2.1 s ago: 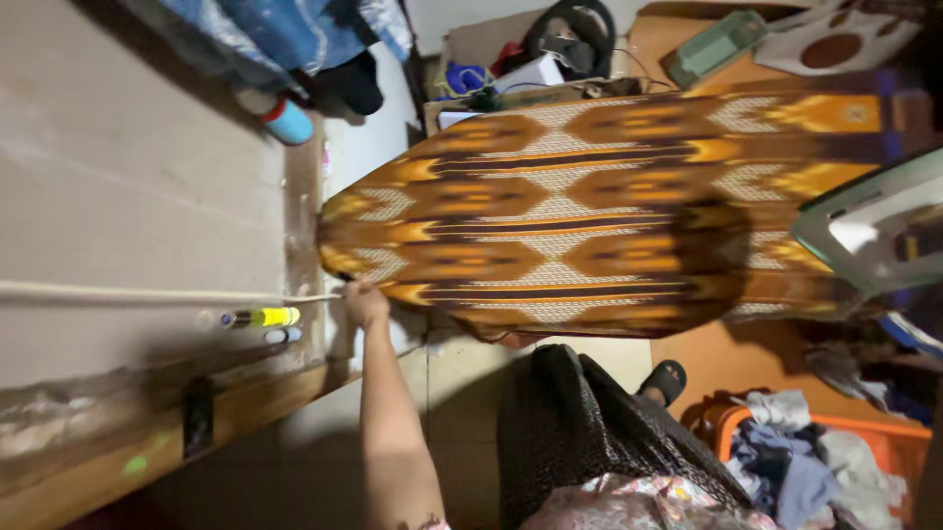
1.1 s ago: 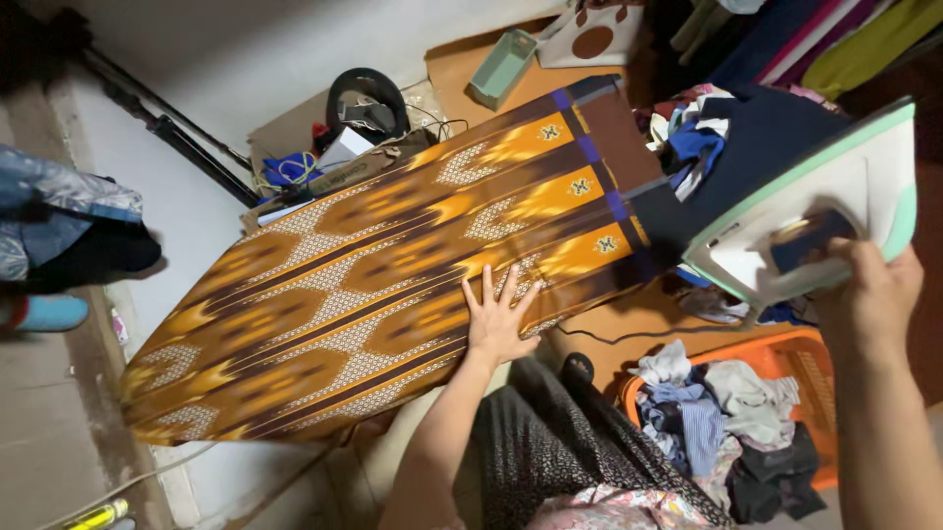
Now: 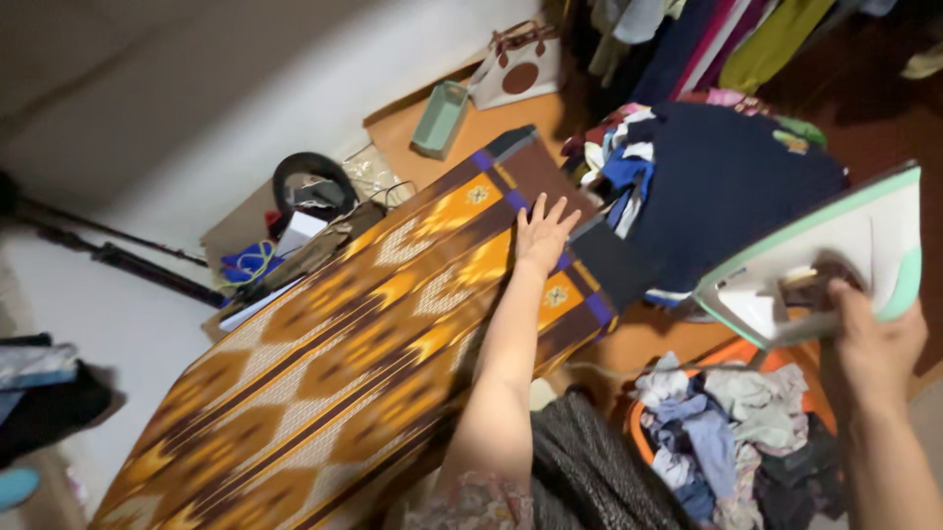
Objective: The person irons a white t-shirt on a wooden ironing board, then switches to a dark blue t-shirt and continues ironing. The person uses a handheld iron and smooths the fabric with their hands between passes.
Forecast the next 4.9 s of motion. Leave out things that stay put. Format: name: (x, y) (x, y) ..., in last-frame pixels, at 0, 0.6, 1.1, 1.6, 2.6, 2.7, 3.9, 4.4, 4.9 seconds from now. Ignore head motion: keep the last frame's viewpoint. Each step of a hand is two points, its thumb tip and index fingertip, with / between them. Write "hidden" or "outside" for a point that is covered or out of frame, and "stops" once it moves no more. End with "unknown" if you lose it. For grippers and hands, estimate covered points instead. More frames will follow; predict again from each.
white and mint green iron: (818, 265) (841, 279) (804, 289) (525, 248) (394, 199) stops
brown and orange patterned cloth: (368, 346) (367, 348) (371, 351) (367, 357) (345, 246) stops
small black garment: hidden hidden hidden hidden hidden hidden hidden (630, 451) (677, 391)
left hand: (562, 236)/(576, 214) (592, 231)/(598, 225) (553, 231)/(515, 199) (414, 368)/(375, 346) (400, 422)/(380, 388) (446, 429)/(438, 395) (609, 465)/(607, 442) (598, 475)/(593, 450) (607, 430)/(602, 420)
right hand: (836, 290)/(851, 263) (859, 307)/(873, 296) (831, 309)/(833, 296) (554, 258)/(565, 243) (505, 313)/(530, 283) (523, 343)/(551, 314) (628, 477)/(628, 472) (621, 457)/(622, 461) (732, 431)/(727, 436)

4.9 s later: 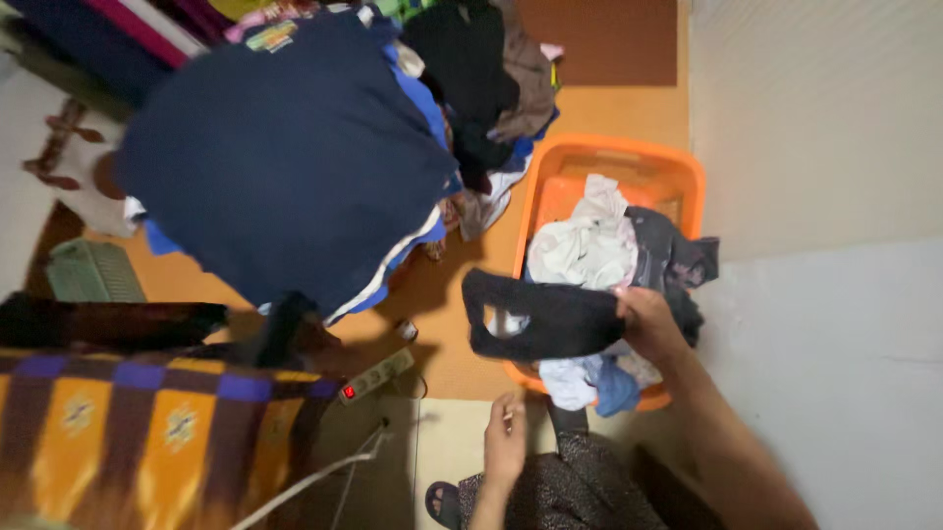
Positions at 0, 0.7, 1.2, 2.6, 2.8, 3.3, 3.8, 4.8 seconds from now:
blue t-shirt: (616, 387) (616, 387) (633, 360) hidden hidden hidden hidden outside
small black garment: (545, 317) (553, 188) (553, 188) hidden hidden hidden hidden hidden
left hand: (520, 407)/(516, 395) (533, 436)/(533, 429) (555, 405)/(551, 396) outside outside outside outside outside
right hand: (618, 304)/(619, 312) (581, 361)/(584, 362) (606, 315)/(614, 300) unknown

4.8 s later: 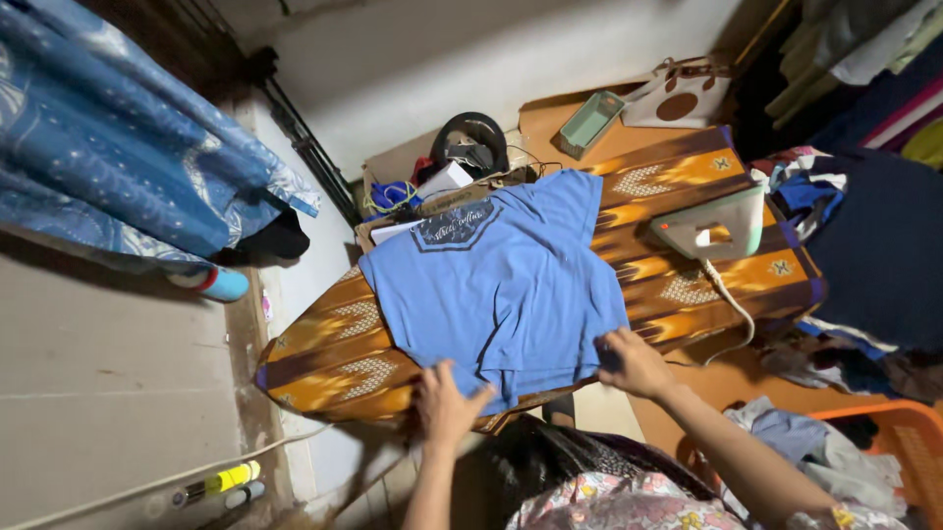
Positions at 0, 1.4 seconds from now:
blue t-shirt: (498, 287) (387, 4)
left hand: (485, 389)/(445, 363) outside
right hand: (604, 373)/(601, 344) outside

